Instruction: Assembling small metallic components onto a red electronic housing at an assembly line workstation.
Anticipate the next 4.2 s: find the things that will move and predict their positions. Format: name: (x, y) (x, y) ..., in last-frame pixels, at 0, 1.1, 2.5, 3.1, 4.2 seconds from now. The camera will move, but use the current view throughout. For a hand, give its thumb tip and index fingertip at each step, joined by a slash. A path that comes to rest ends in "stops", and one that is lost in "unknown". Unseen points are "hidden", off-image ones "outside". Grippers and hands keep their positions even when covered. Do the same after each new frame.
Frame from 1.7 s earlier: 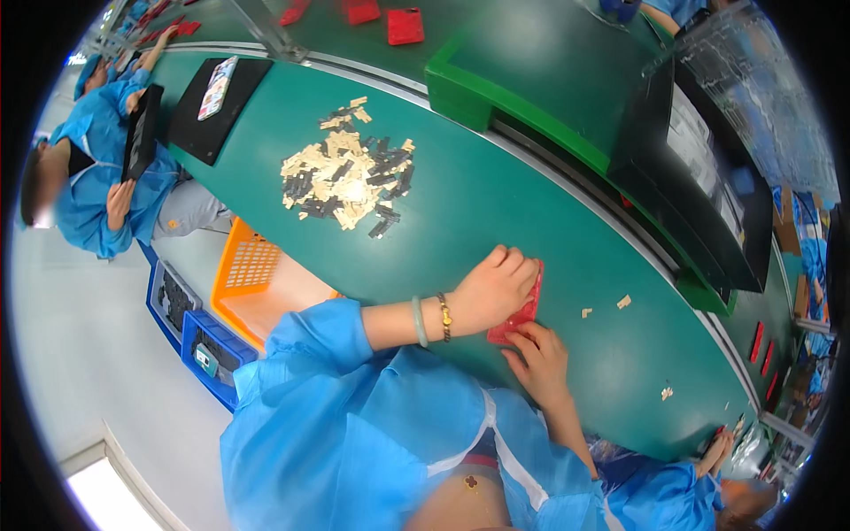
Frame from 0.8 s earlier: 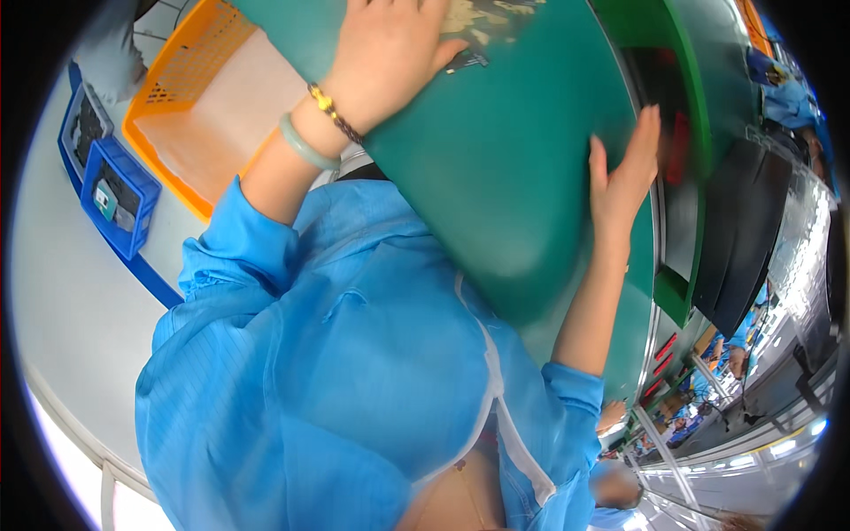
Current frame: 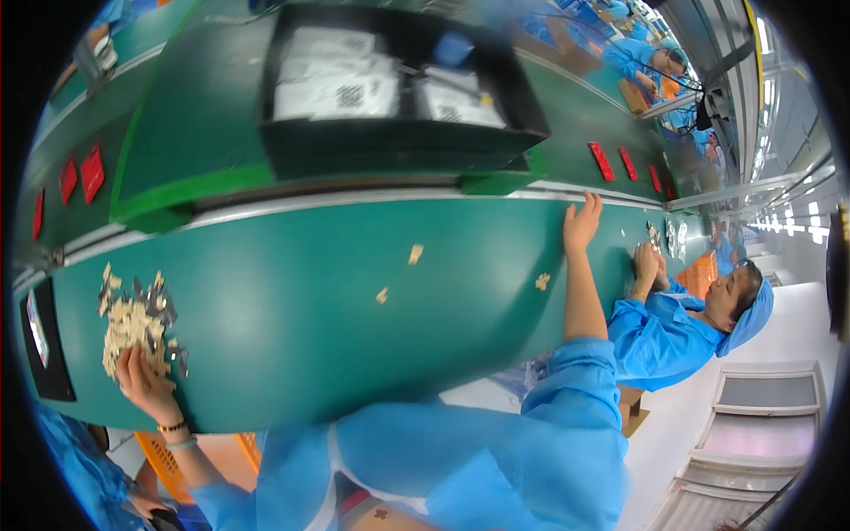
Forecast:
red phone housing: (602, 161) (433, 297) (348, 333) (344, 344) (361, 335)
small black adhesive strip: hidden (330, 289) (358, 361) (344, 325) (351, 293)
left hand: (139, 356)/(133, 345) (319, 305)/(315, 277) (346, 369)/(348, 361) (334, 318)/(335, 299) (368, 354)/(360, 331)
right hand: (574, 206)/(585, 191) (427, 340)/(417, 331) (362, 366)/(371, 350) (362, 323)/(364, 312) (362, 291)/(366, 295)

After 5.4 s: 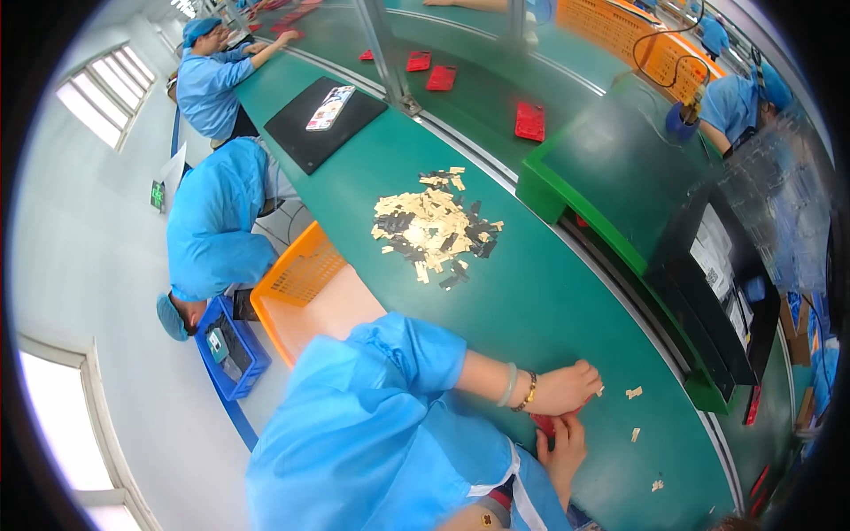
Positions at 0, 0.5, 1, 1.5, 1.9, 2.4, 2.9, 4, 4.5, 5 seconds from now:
red phone housing: (555, 417) (647, 293) hidden hidden hidden hidden hidden hidden hidden hidden
left hand: (575, 399)/(591, 385) (496, 282)/(504, 238) (434, 238)/(434, 213) (585, 330)/(601, 306) (597, 373)/(593, 365) (598, 365)/(601, 361) (587, 376)/(598, 371) (585, 378)/(598, 373) (584, 375)/(600, 371) (582, 349)/(598, 319)
right hand: (542, 431)/(556, 418) (633, 327)/(654, 308) (560, 337)/(575, 311) (568, 329)/(581, 308) (590, 324)/(585, 302) (600, 306)/(585, 287) (584, 313)/(571, 288) (591, 315)/(564, 331) (593, 312)/(564, 327) (573, 321)/(572, 311)

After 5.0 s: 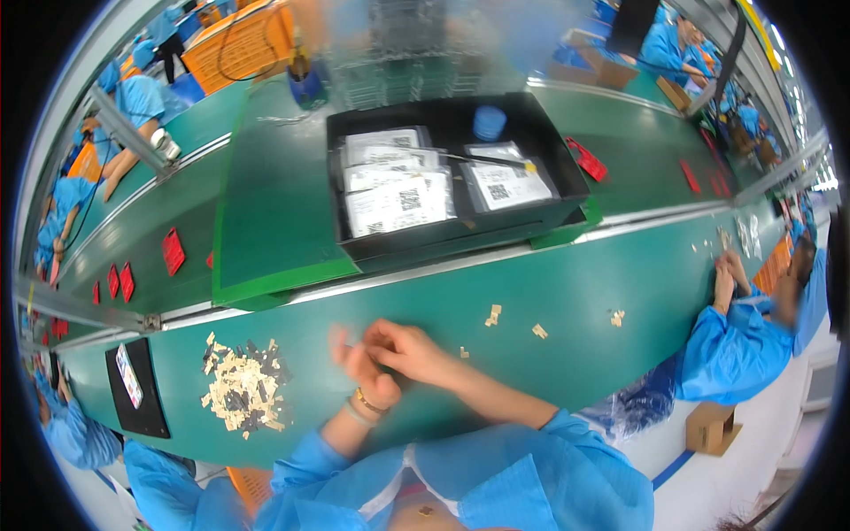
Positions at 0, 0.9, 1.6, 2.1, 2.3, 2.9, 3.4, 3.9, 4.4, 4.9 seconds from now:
thin flex cable: (409, 149) (418, 151) hidden hidden hidden hidden hidden (286, 118) stops
left hand: (400, 371)/(382, 340) (391, 323)/(390, 305) (425, 315)/(422, 295) (437, 311)/(436, 293) (437, 309)/(438, 293) (433, 312)/(433, 298) (435, 308)/(436, 294) (419, 314)/(421, 302) (320, 350)/(305, 325) (255, 370)/(241, 357)
right hand: (378, 350)/(371, 341) (470, 175)/(472, 173) (240, 249)/(240, 245) (200, 166)/(197, 168) (192, 167)/(194, 165) (188, 180)/(203, 170) (337, 439)/(336, 429) (513, 433)/(508, 420) (524, 437)/(525, 423) (431, 386)/(416, 354)

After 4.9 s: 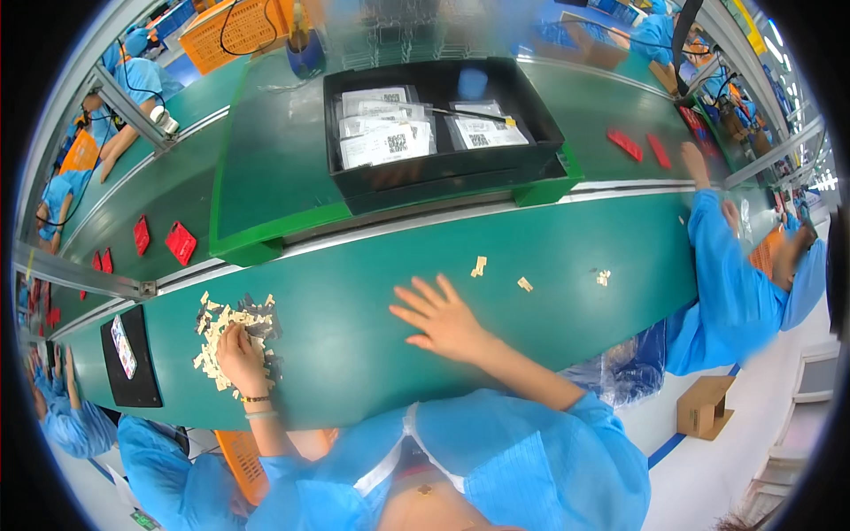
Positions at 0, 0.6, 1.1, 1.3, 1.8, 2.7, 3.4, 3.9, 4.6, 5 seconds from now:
red phone housing: (659, 150) (659, 150) (659, 150) (659, 150) (659, 150) (642, 168) (414, 315) stops
small black adhesive strip: hidden hidden hidden (302, 329) (325, 328) hidden (390, 299) (395, 321) (422, 332) hidden
beige backing paper scrap: (478, 265) (523, 280) stops
left hand: (245, 332)/(231, 319) (231, 334)/(224, 338) (243, 332)/(245, 327) (288, 325)/(290, 314) (315, 322)/(316, 324) (356, 290)/(357, 292) (381, 310)/(388, 307) (395, 331)/(393, 326) (416, 338)/(416, 336) (410, 346)/(413, 340)
right hand: (417, 338)/(402, 305) (458, 318)/(461, 283) (586, 230)/(593, 208) (634, 193)/(643, 180) (631, 166)/(630, 161) (639, 188)/(640, 178) (404, 335)/(396, 315) (407, 329)/(400, 318) (427, 347)/(435, 334) (418, 350)/(428, 335)

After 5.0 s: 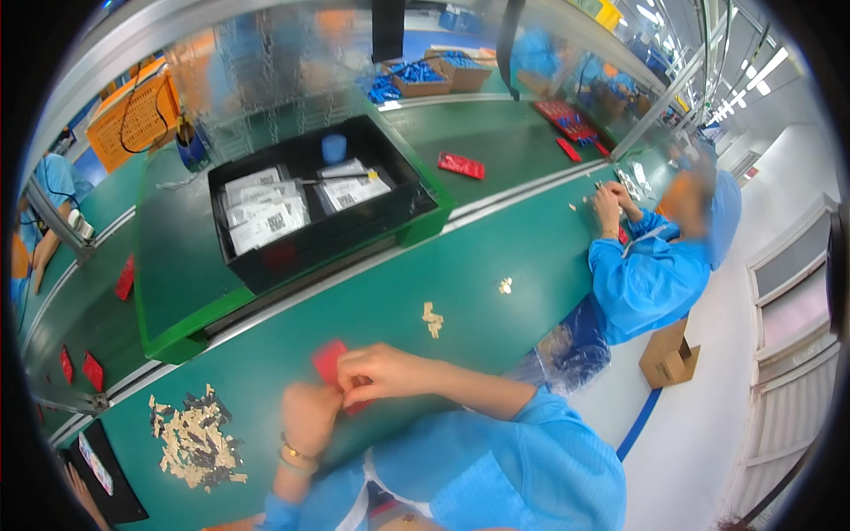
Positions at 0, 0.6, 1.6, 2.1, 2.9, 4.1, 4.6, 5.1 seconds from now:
red phone housing: (339, 372) (339, 372) (342, 380) (343, 386) (368, 408) hidden (362, 344) (358, 369)
left hand: (341, 401)/(340, 395) (338, 409)/(338, 398) (325, 390)/(318, 364) (353, 401)/(338, 369) (362, 403)/(342, 377) (343, 401)/(344, 390) (363, 381)/(362, 356) (361, 398)/(362, 381)
right hand: (349, 403)/(353, 387) (348, 407)/(353, 389) (349, 370)/(350, 362) (361, 361)/(363, 359) (342, 355)/(343, 350) (346, 383)/(338, 369) (384, 357)/(379, 348) (356, 368)/(348, 356)

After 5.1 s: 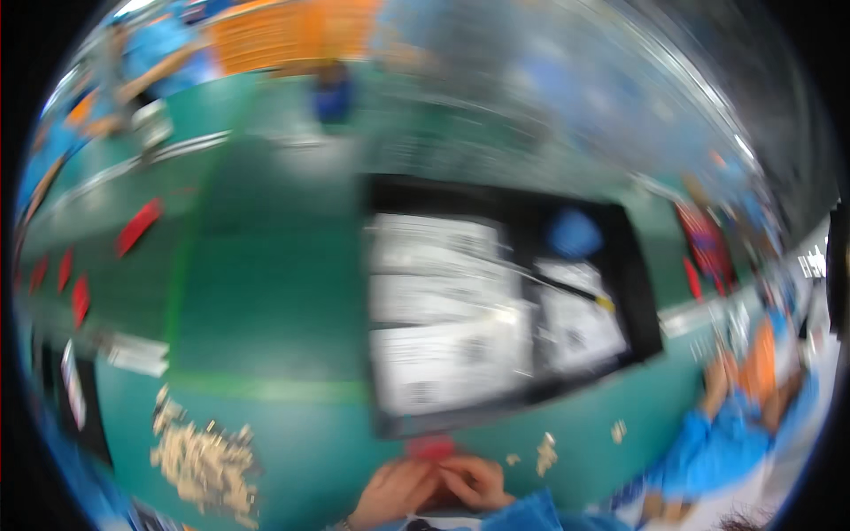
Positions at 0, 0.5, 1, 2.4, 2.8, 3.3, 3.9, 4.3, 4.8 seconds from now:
red phone housing: (430, 453) (413, 461) (413, 454) (438, 468) (429, 460) (432, 467) (435, 470) (437, 472) (447, 462)
small black adhesive strip: hidden hidden hidden (449, 453) (443, 432) (428, 429) (424, 424) (421, 431) hidden
left hand: (426, 494)/(437, 479) (408, 484)/(420, 476) (409, 481)/(420, 475) (439, 493)/(442, 465) (432, 485)/(432, 456) (437, 491)/(433, 461) unknown

